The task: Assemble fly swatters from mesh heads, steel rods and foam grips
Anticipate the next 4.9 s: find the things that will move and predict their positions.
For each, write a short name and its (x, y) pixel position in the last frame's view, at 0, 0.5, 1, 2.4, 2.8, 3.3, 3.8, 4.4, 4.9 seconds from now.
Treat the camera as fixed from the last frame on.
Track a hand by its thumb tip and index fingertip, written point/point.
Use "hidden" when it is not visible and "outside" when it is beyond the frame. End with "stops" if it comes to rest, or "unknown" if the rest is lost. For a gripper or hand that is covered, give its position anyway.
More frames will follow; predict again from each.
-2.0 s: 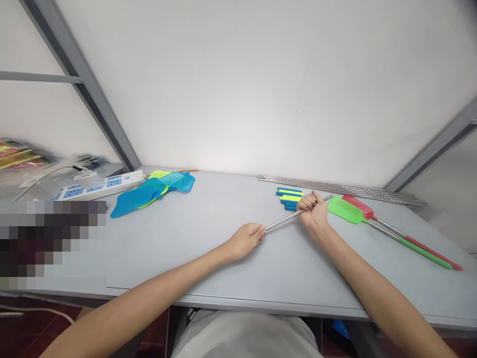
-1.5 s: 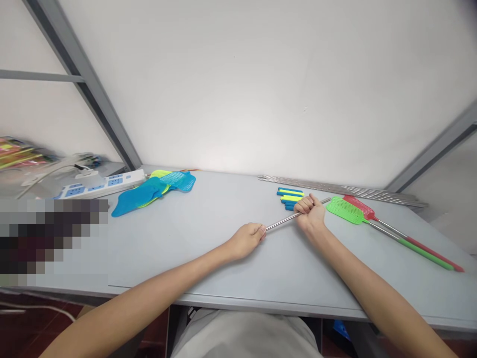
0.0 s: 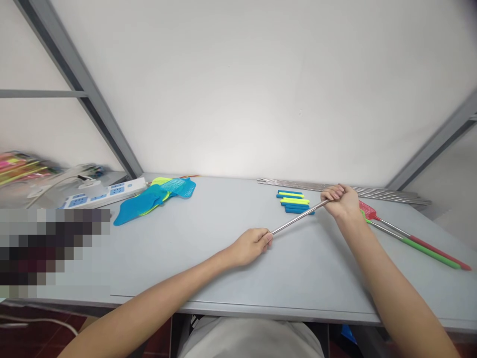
telescopic steel rod: (302, 216) (303, 217) (301, 218) (295, 220) (293, 221) (291, 223) (288, 225) stops
right hand: (338, 186)/(345, 193) (337, 188)/(344, 195) (336, 189)/(343, 196) (336, 187)/(337, 199) (329, 191)/(329, 203) (324, 195)/(324, 206) (318, 198)/(318, 208) (312, 200)/(313, 210) (310, 201)/(312, 211)

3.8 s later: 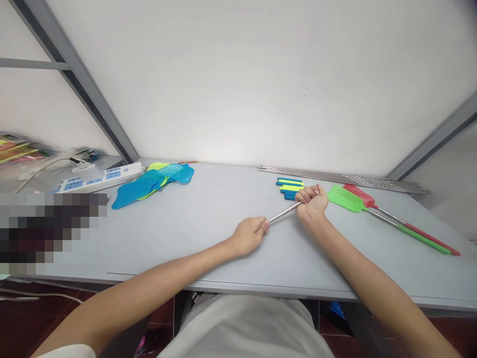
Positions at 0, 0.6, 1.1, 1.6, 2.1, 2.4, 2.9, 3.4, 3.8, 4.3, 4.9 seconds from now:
telescopic steel rod: (286, 211) (284, 212) (283, 212) (283, 210) (281, 211) (279, 208) (274, 204) (275, 208) (272, 204) (261, 197) (259, 195)
left hand: (269, 222)/(267, 235) (270, 222)/(268, 235) (269, 221)/(268, 233) (268, 220)/(269, 232) (268, 219)/(265, 230) (264, 214)/(261, 225) (258, 206)/(255, 214) (259, 212)/(256, 217) (256, 206)/(258, 211) (237, 181)/(242, 181) (209, 171)/(206, 170)
right hand: (317, 185)/(317, 195) (311, 187)/(311, 197) (309, 188)/(311, 198) (307, 188)/(311, 197) (305, 191)/(310, 198) (303, 192)/(309, 197) (298, 197)/(307, 201) (300, 199)/(307, 201) (296, 195)/(303, 199) (272, 197)/(266, 202) (273, 197)/(268, 200)

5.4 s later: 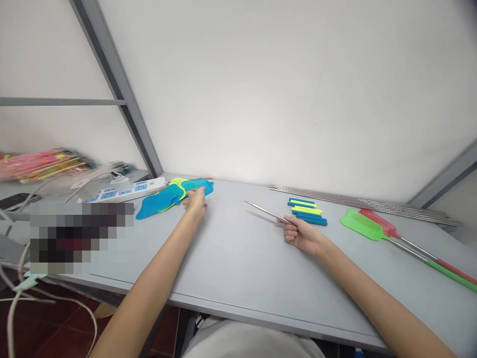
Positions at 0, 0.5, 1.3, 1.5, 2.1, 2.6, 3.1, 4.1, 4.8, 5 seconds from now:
telescopic steel rod: (273, 215) (273, 215) (274, 214) (275, 215) (275, 220) (278, 219) (279, 222) (288, 223) (276, 233) (276, 233)
blue mesh swatter head: (198, 186) (204, 184) (214, 180) (221, 186) (238, 197) (245, 195) (251, 203) (251, 193) (239, 186) (240, 187)
right hand: (286, 217)/(284, 221) (286, 217)/(286, 221) (286, 216)/(282, 218) (286, 217)/(282, 219) (278, 228)/(275, 228) (279, 227)/(276, 222) (280, 217)/(271, 215) (287, 218)/(285, 205) (276, 225)/(269, 234) (276, 224)/(270, 233)

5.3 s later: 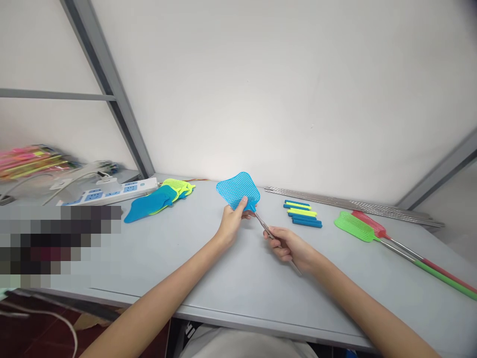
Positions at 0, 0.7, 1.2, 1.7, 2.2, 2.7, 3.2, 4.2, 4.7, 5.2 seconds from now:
telescopic steel rod: (273, 237) (273, 237) (273, 237) (275, 237) (277, 241) (281, 243) (287, 250) (272, 257) (257, 251) (260, 249)
blue mesh swatter head: (238, 191) (240, 190) (242, 190) (242, 197) (244, 202) (246, 203) (249, 203) (245, 199) (230, 193) (229, 196)
left hand: (247, 199)/(253, 203) (249, 199)/(255, 206) (251, 201)/(256, 206) (254, 206)/(257, 208) (257, 212)/(261, 213) (260, 213)/(265, 216) (262, 215)/(267, 214) (253, 212)/(268, 221) (237, 201)/(248, 212) (242, 207)/(252, 220)
right hand: (273, 228)/(267, 237) (273, 228)/(267, 238) (272, 228)/(268, 238) (274, 230)/(270, 239) (274, 234)/(272, 241) (275, 236)/(275, 241) (278, 239)/(279, 242) (266, 233)/(261, 245) (259, 243)/(261, 260) (261, 243)/(267, 260)

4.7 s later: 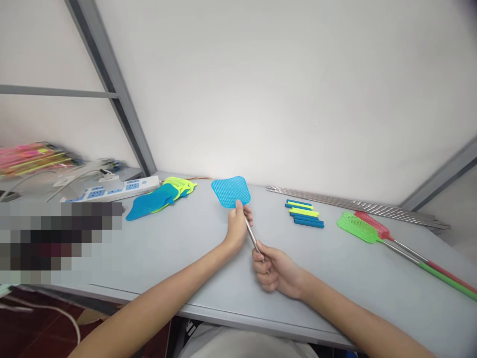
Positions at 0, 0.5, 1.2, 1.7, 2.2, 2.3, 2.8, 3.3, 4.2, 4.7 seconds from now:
telescopic steel rod: (258, 251) (262, 249) (267, 224) (269, 219) (269, 221) (269, 221) (267, 219) (265, 219) (263, 217) (263, 216)
blue mesh swatter head: (231, 192) (231, 195) (234, 177) (207, 207) (208, 203) (209, 202) (208, 200) (210, 199) (207, 199) (206, 197)
blue foam grip: (309, 223) (309, 223) (309, 223) (309, 223) (309, 223) (308, 224) (308, 231) (305, 234) (303, 230) (303, 229)
left hand: (238, 199)/(249, 211) (243, 206)/(254, 219) (268, 218)/(272, 231) (270, 219)/(276, 222) (269, 219)/(276, 222) (269, 218)/(275, 223) (266, 216)/(271, 222) (264, 216)/(270, 223) (262, 214)/(267, 222) (261, 213)/(268, 214)
right hand: (261, 242)/(263, 260) (263, 242)/(268, 260) (274, 228)/(270, 242) (297, 209)/(292, 217) (313, 206)/(311, 214) (311, 206)/(309, 215) (304, 215)/(301, 221) (299, 230)/(296, 230) (297, 226)/(296, 228) (297, 224)/(293, 224)

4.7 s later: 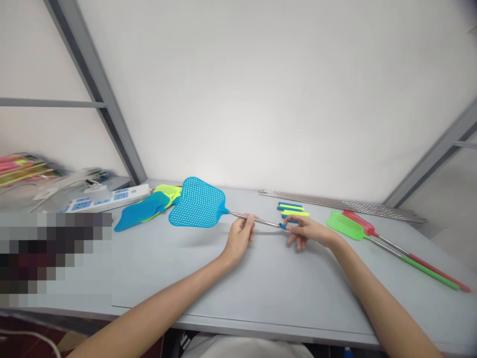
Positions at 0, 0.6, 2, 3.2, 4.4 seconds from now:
telescopic steel rod: (255, 220) (254, 218) (253, 215) (271, 232) (286, 240)
blue mesh swatter head: (198, 204) (195, 204) (189, 191) (232, 189) (238, 225)
blue foam grip: (293, 231) (291, 231) (285, 227) (295, 262) hidden
left hand: (253, 217)/(260, 218) (253, 215)/(261, 215) (247, 209)/(255, 211) (249, 208)/(261, 209) (245, 224)/(245, 219)
right hand: (289, 227)/(285, 227) (287, 226)/(284, 226) (288, 223)/(286, 222) (272, 228)/(264, 237) (280, 237)/(278, 249)

